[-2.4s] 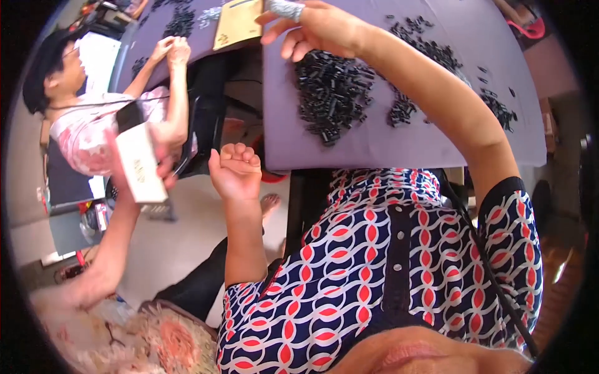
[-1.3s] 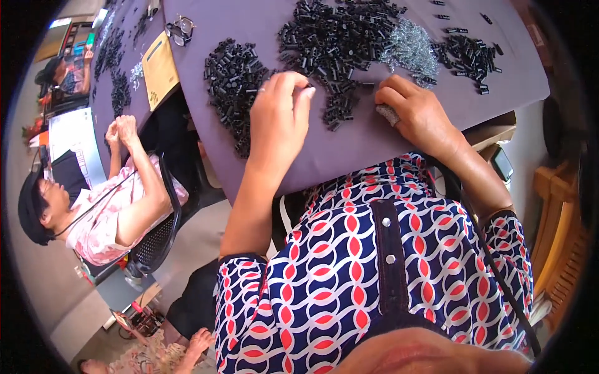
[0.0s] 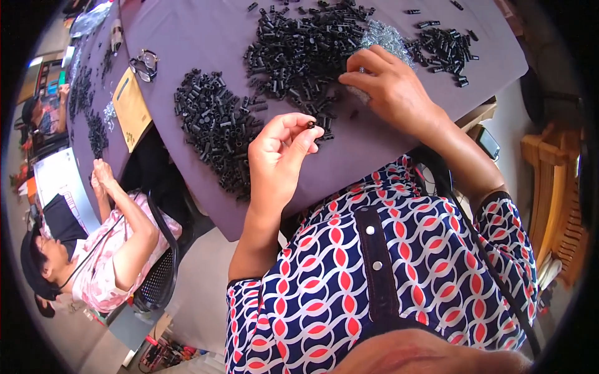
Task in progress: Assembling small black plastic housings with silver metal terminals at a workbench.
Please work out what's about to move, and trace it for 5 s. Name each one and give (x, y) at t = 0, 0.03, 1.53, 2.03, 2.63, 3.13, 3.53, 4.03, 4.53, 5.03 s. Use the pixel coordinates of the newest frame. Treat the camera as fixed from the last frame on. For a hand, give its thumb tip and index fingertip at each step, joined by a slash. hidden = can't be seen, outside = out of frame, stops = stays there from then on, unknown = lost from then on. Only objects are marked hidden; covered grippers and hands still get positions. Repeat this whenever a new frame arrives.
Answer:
small black plastic housing: (311, 124) (309, 125) (311, 130) (310, 124) (311, 131) (315, 130) (325, 125) (333, 128) (345, 145) (334, 144)
left hand: (310, 131)/(310, 121) (310, 132)/(310, 121) (311, 135)/(310, 125) (309, 131)/(308, 119) (310, 138)/(309, 126) (314, 136)/(313, 124) (322, 132)/(324, 121) (330, 134)/(332, 122) (342, 148)/(346, 140) (328, 148)/(335, 142)
right hand: (366, 91)/(351, 81) (361, 91)/(348, 81) (384, 91)/(364, 74) (361, 84)/(352, 78) (403, 82)/(389, 67) (374, 89)/(358, 77) (371, 123)/(352, 111) (349, 127)/(344, 120) (356, 144)/(352, 137) (379, 106)/(365, 90)

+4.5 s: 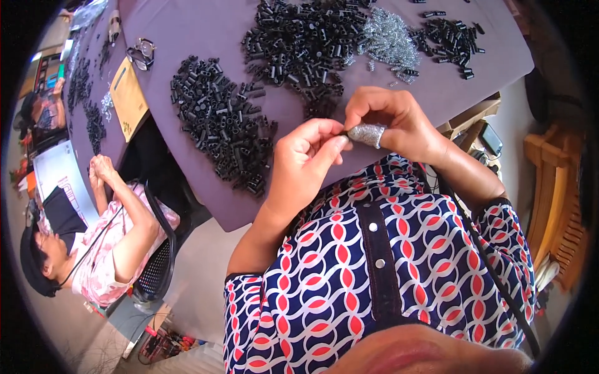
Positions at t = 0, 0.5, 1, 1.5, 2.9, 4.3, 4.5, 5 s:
small black plastic housing: (343, 135) (333, 134) (318, 124) (328, 126) (339, 119) hidden hidden hidden
left hand: (341, 138)/(345, 130) (326, 138)/(333, 132) (311, 130)/(316, 122) (323, 131)/(325, 122) (335, 123)/(339, 118) (291, 113)/(286, 99) (280, 104)/(278, 93) (282, 105)/(279, 93)
right hand: (356, 134)/(352, 127) (380, 95)/(366, 79) (364, 96)/(353, 83) (361, 119)/(348, 106) (380, 130)/(331, 88) (429, 49)/(440, 20) (441, 50)/(451, 22) (426, 85)/(412, 68)

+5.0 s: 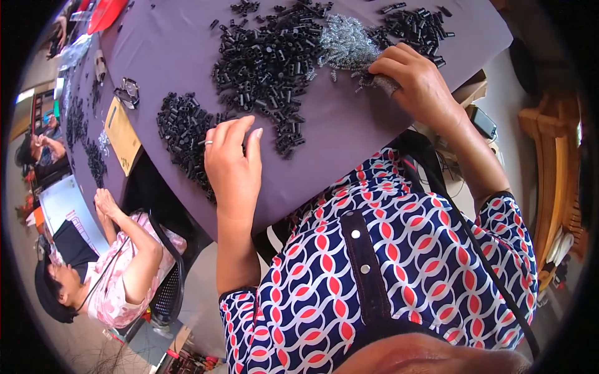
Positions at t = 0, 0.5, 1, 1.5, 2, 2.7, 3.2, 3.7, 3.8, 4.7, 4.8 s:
small black plastic housing: hidden hidden hidden hidden hidden (294, 136) (308, 143) (320, 151) (312, 152) (309, 143) (314, 148)
left hand: (254, 132)/(249, 121) (297, 135)/(292, 121) (235, 133)/(229, 122) (238, 125)/(231, 120) (234, 125)/(229, 119) (292, 145)/(295, 134) (306, 150)/(301, 140) (323, 159)/(317, 147) (318, 157)/(311, 146) (309, 152)/(307, 136) (312, 157)/(311, 141)
right hand: (395, 83)/(377, 69) (389, 84)/(367, 69) (410, 63)/(389, 39) (373, 97)/(361, 90) (360, 101)/(345, 91) (352, 101)/(342, 92) (339, 142)/(314, 126) (347, 158)/(332, 149) (352, 144)/(336, 133) (337, 142)/(319, 128) (341, 146)/(325, 133)

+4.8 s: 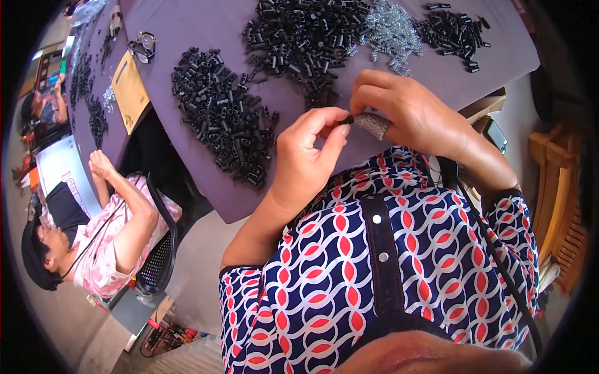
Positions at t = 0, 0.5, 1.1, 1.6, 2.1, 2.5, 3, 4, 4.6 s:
small black plastic housing: (346, 121) (359, 148) (330, 128) (317, 117) (335, 117) (341, 124) (339, 112) (363, 129) hidden
small black plastic insert: hidden hidden hidden (346, 98) (342, 113) hidden hidden hidden hidden
left hand: (342, 130)/(343, 113) (352, 153)/(359, 143) (325, 135)/(331, 126) (313, 124)/(315, 115) (331, 124)/(333, 113) (337, 128)/(341, 123) (335, 118)/(339, 110) (345, 126)/(349, 119) (304, 113)/(301, 101)
right hand: (373, 124)/(361, 107) (372, 153)/(371, 139) (358, 98)/(342, 88) (365, 108)/(343, 98) (360, 119)/(345, 110) (378, 125)/(353, 119) (371, 121)/(334, 76) (373, 130)/(366, 107) (431, 64)/(426, 26)

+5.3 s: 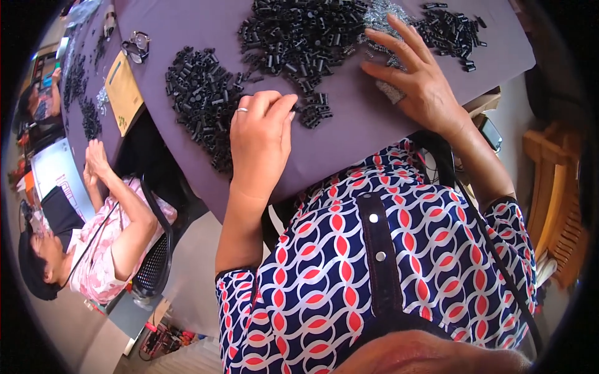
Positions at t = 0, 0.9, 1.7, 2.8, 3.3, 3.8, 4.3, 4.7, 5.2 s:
small black plastic housing: hidden hidden hidden (314, 96) (349, 131) (352, 153) (291, 138) (282, 133) (305, 130)
left hand: (289, 113)/(291, 100) (309, 105)/(309, 100) (259, 102)/(256, 95) (312, 103)/(308, 94) (345, 139)/(345, 127) (347, 158)/(349, 147) (282, 142)/(295, 138) (270, 134)/(287, 135) (296, 130)/(307, 134)
right hand: (399, 83)/(375, 66) (400, 74)/(381, 64) (405, 83)/(389, 73) (373, 102)/(370, 91) (365, 134)/(362, 123) (376, 159)/(359, 147) (307, 106)/(304, 102) (293, 107)/(288, 100) (329, 131)/(313, 120)

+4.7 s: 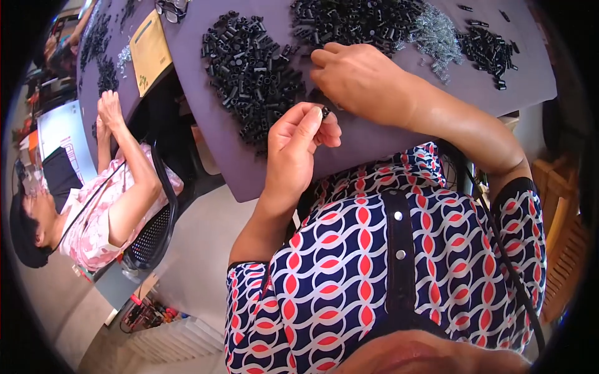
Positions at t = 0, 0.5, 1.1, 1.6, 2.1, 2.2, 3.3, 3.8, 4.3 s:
small black plastic housing: (325, 111) (352, 111) hidden hidden hidden hidden hidden (434, 96) hidden
left hand: (314, 110)/(329, 115) (342, 110)/(350, 117) (366, 110)/(374, 126) (365, 100)/(376, 105) (382, 127)/(386, 121) (381, 126)/(385, 123) (383, 115)/(395, 119) (328, 73)/(333, 63) (322, 75)/(324, 66)
right hand: (335, 90)/(332, 82) (375, 117)/(363, 103) (403, 122)/(384, 114) (392, 118)/(383, 79) (391, 140)/(399, 118) (389, 140)/(396, 120) (389, 133)/(393, 112) (431, 105)/(436, 91) (480, 73)/(479, 49)

